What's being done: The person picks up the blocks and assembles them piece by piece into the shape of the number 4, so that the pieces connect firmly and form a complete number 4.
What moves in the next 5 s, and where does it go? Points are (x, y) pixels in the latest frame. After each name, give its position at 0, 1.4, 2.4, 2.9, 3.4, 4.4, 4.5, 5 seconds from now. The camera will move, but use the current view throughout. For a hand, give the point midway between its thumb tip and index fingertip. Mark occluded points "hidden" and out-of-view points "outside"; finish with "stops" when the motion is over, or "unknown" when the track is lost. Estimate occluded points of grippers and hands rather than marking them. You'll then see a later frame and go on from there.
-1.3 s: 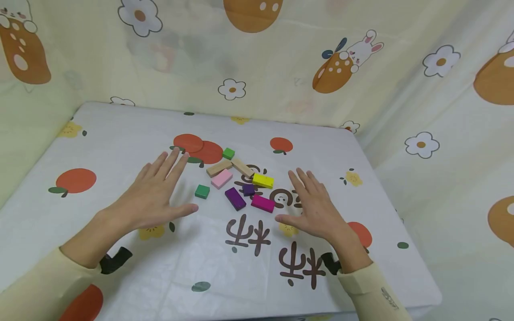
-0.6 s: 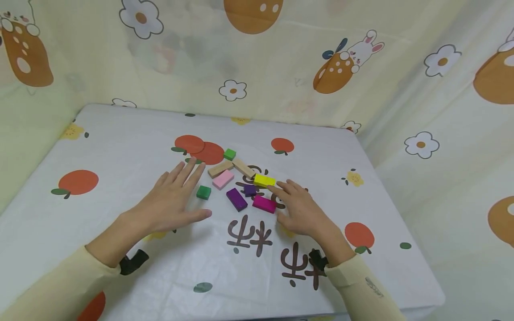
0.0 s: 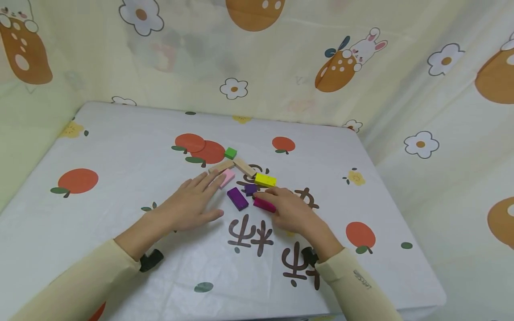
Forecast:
magenta rectangular block: (263, 205) (262, 208) (244, 228) stops
right hand: (273, 203) (268, 208) (248, 226) (248, 226) (258, 213) (244, 197) stops

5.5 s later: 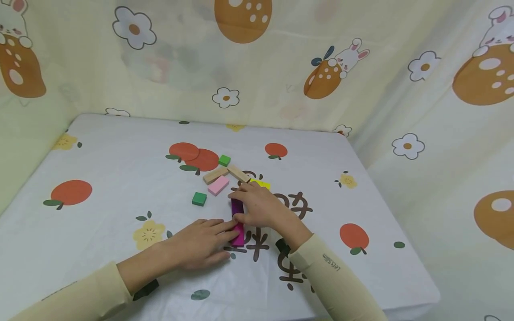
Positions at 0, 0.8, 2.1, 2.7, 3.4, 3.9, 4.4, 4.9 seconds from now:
right hand: (241, 205) (244, 212) (247, 210) (245, 209) (245, 209) (248, 202) (251, 192) (251, 192)

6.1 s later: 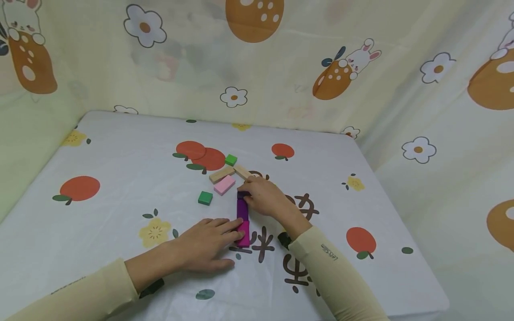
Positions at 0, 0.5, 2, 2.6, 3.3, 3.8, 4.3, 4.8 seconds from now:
left hand: (248, 246) (248, 245) (252, 225) (255, 212) (254, 215) unknown
right hand: (250, 193) (250, 193) (252, 195) (253, 195) (253, 193) (266, 183) (269, 185) (265, 190)

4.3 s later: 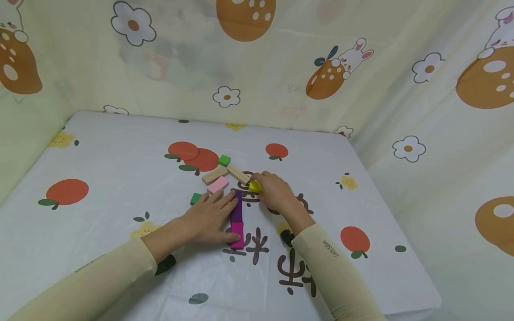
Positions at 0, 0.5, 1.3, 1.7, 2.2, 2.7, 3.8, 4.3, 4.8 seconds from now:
yellow rectangular block: (255, 186) (251, 192) (249, 197) (249, 197) (249, 199) (251, 194) stops
right hand: (263, 185) (260, 190) (256, 195) (256, 196) (252, 200) (248, 217) stops

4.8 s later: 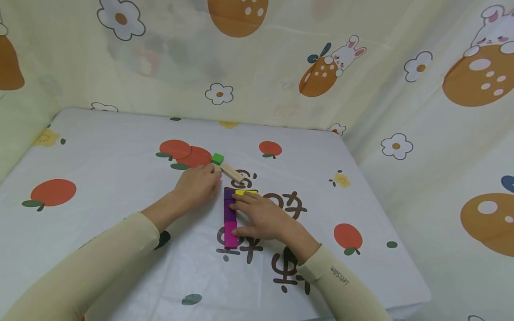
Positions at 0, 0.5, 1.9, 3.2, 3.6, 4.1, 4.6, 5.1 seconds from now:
left hand: (227, 181) (227, 183) (231, 194) (233, 195) (234, 195) (234, 194) (236, 202) (241, 217)

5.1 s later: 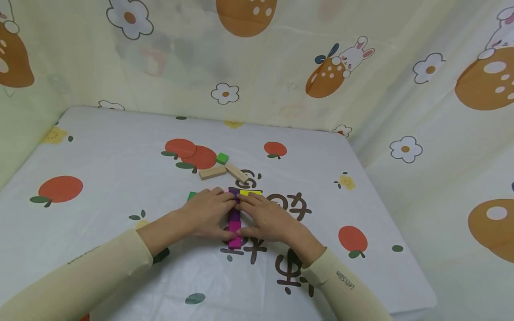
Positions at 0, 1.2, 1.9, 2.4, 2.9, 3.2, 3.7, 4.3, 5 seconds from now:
right hand: (245, 217) (251, 196) (240, 172) (240, 173) (241, 171) (242, 171) (239, 176) (239, 179) (238, 181)

